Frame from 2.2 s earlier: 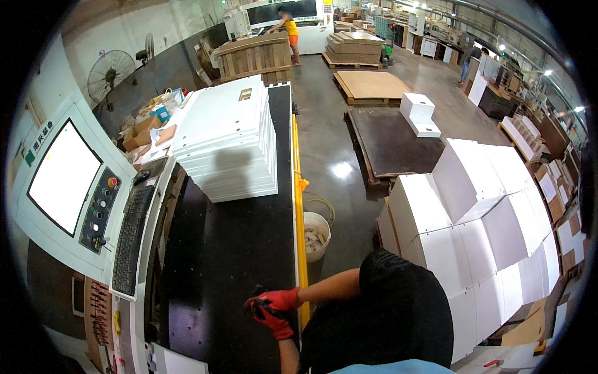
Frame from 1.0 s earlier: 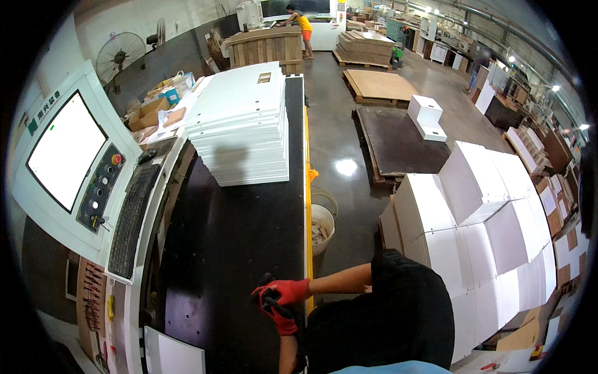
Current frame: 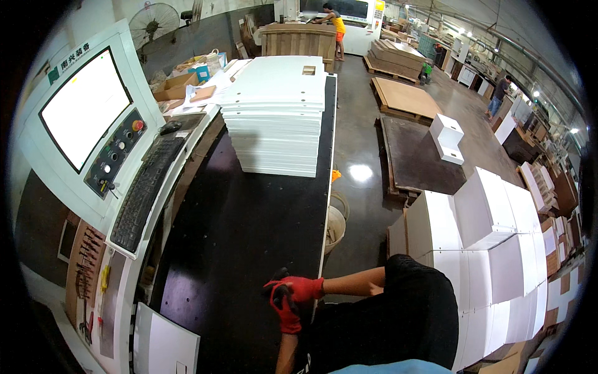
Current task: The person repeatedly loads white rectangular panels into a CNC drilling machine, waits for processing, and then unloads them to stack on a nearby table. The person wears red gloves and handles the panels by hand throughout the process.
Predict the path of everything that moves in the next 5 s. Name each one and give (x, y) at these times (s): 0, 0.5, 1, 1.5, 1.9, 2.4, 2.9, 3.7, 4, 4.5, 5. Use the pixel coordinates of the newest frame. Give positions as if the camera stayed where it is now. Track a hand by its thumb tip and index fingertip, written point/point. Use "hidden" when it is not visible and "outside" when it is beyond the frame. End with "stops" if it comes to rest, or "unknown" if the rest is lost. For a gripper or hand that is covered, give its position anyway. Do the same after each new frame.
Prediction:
white panel with rectangular cutout: (166, 343) (166, 343) outside (217, 325) (234, 243) (224, 265) stops
white panel with rectangular groove: hidden hidden hidden outside outside (218, 373) outside outside outside outside outside
white rectangular panel: hidden hidden hidden hidden (439, 368) (439, 368) (445, 356) outside outside outside (206, 373)
small white rectangular offcut: hidden outside outside (243, 320) (259, 236) hidden hidden hidden hidden (262, 240) (262, 240)
left hand: (286, 291)/(287, 284) (296, 303)/(261, 287) outside outside outside outside (410, 355)/(435, 354) outside outside outside unknown
right hand: (284, 303)/(266, 291) (283, 294)/(269, 273) (226, 366)/(201, 342) (237, 286)/(212, 266) (255, 210)/(234, 200) (228, 318)/(203, 318) (200, 325)/(179, 324) (165, 350)/(145, 334) (193, 368)/(172, 357) (283, 361)/(247, 365) outside

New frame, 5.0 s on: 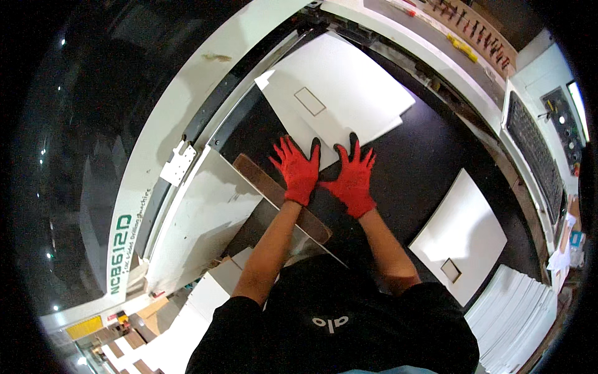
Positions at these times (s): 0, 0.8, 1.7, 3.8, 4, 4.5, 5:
white panel with rectangular groove: (335, 92) (314, 58) (319, 62) (313, 47) (311, 49) (313, 49) hidden
right hand: (321, 182)/(339, 144) (323, 94)/(350, 74) (307, 87)/(335, 63) (310, 86)/(345, 70) (310, 88)/(344, 71) (315, 90)/(344, 73) (333, 151)/(343, 136)

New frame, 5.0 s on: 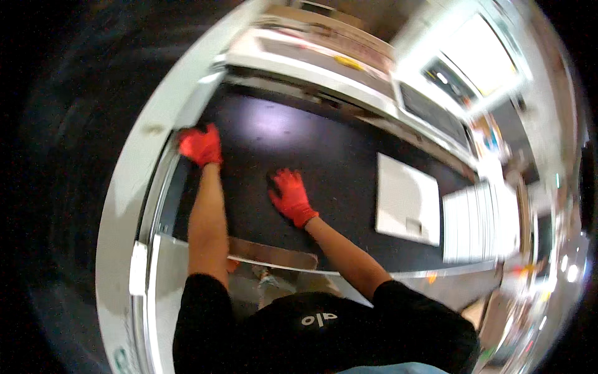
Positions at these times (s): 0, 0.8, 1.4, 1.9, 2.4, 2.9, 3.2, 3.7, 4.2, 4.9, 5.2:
white panel with rectangular cutout: (407, 199) (405, 200) (409, 199) (512, 208) (520, 223) (507, 213) (503, 213) (503, 213) (503, 213) (502, 213) (504, 217)
small white rectangular offcut: (413, 226) (413, 226) (413, 226) (413, 226) (413, 226) (413, 226) (413, 226) (440, 269) hidden hidden hidden
left hand: (212, 124)/(191, 130) (362, 222)/(360, 200) (405, 222)/(402, 213) (406, 224)/(414, 204) (387, 238)/(397, 221) (385, 236)/(394, 223) (388, 235)/(402, 216) (386, 244)/(403, 223) (396, 225)/(403, 209) (494, 162)/(493, 156) (490, 172)/(493, 157)
right hand: (271, 192)/(274, 175) (401, 235)/(409, 224) (405, 246)/(417, 236) (489, 248)/(487, 242) (502, 257)/(508, 265) (504, 233)/(512, 236) (447, 229)/(460, 228) (435, 274)/(435, 280) (451, 288)/(451, 293) (518, 244)/(517, 240) (518, 245)/(517, 241)

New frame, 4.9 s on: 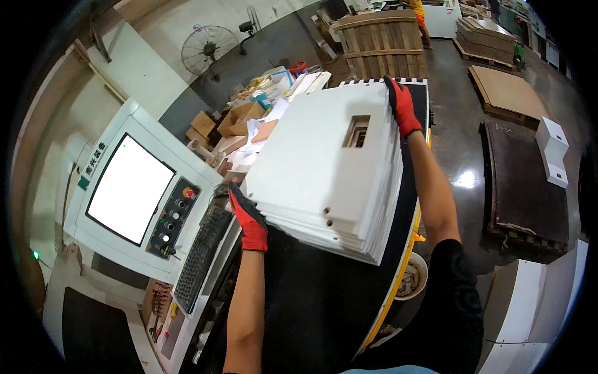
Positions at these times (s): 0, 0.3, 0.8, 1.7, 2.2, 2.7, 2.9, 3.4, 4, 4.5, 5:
white panel with rectangular cutout: (320, 154) (320, 164) (324, 162) (308, 169) (308, 169) hidden hidden hidden hidden hidden hidden
left hand: (234, 191)/(233, 181) (248, 198)/(230, 191) (246, 199)/(239, 194) outside outside outside stops
right hand: (389, 81)/(385, 81) (389, 87)/(385, 85) (395, 93)/(393, 91) (326, 352)/(322, 334) outside outside outside outside outside outside outside

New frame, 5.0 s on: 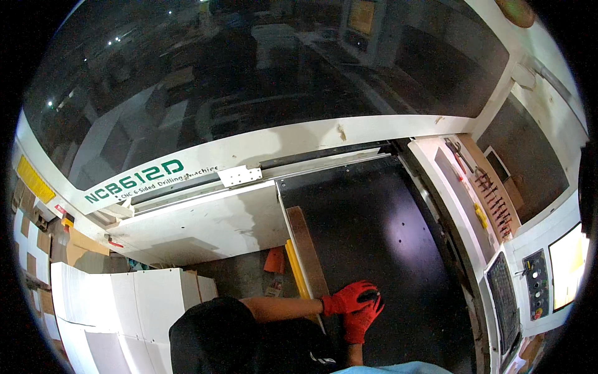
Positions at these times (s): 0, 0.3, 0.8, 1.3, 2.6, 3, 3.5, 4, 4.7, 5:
left hand: (371, 303)/(376, 290) (369, 303)/(375, 289) (369, 303)/(375, 288) (369, 303)/(375, 288) (369, 304)/(374, 289) (368, 304)/(374, 289) (368, 304)/(374, 289) (368, 305)/(375, 288) (361, 331)/(382, 305) (367, 313)/(384, 293)

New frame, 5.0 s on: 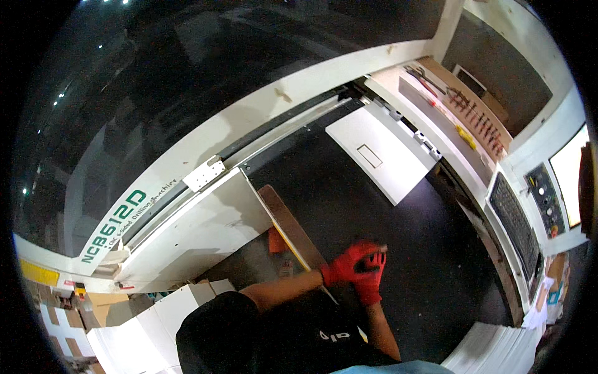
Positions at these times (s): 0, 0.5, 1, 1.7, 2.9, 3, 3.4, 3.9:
white panel with rectangular groove: (383, 152) (389, 151) (401, 181) (451, 296) (407, 300) stops
white rectangular panel: hidden hidden (358, 143) (362, 203) (390, 173) (393, 173) (394, 172) (365, 168)
white rectangular panel: (176, 310) (176, 310) (176, 310) (176, 310) (183, 326) (181, 322) (174, 299) (244, 248)
left hand: (373, 273)/(384, 247) (350, 140)/(334, 122) (342, 162)/(341, 146) (318, 204)/(300, 182) (214, 318)/(198, 319) (210, 316)/(197, 315) (166, 305)/(169, 308) (273, 211)/(277, 215)
right hand: (353, 267)/(365, 249) (376, 206)/(406, 192) (407, 235)/(433, 225) (447, 321)/(463, 308) (444, 203)/(458, 202) (447, 201)/(462, 198) (451, 202)/(461, 199) (404, 218)/(418, 209)

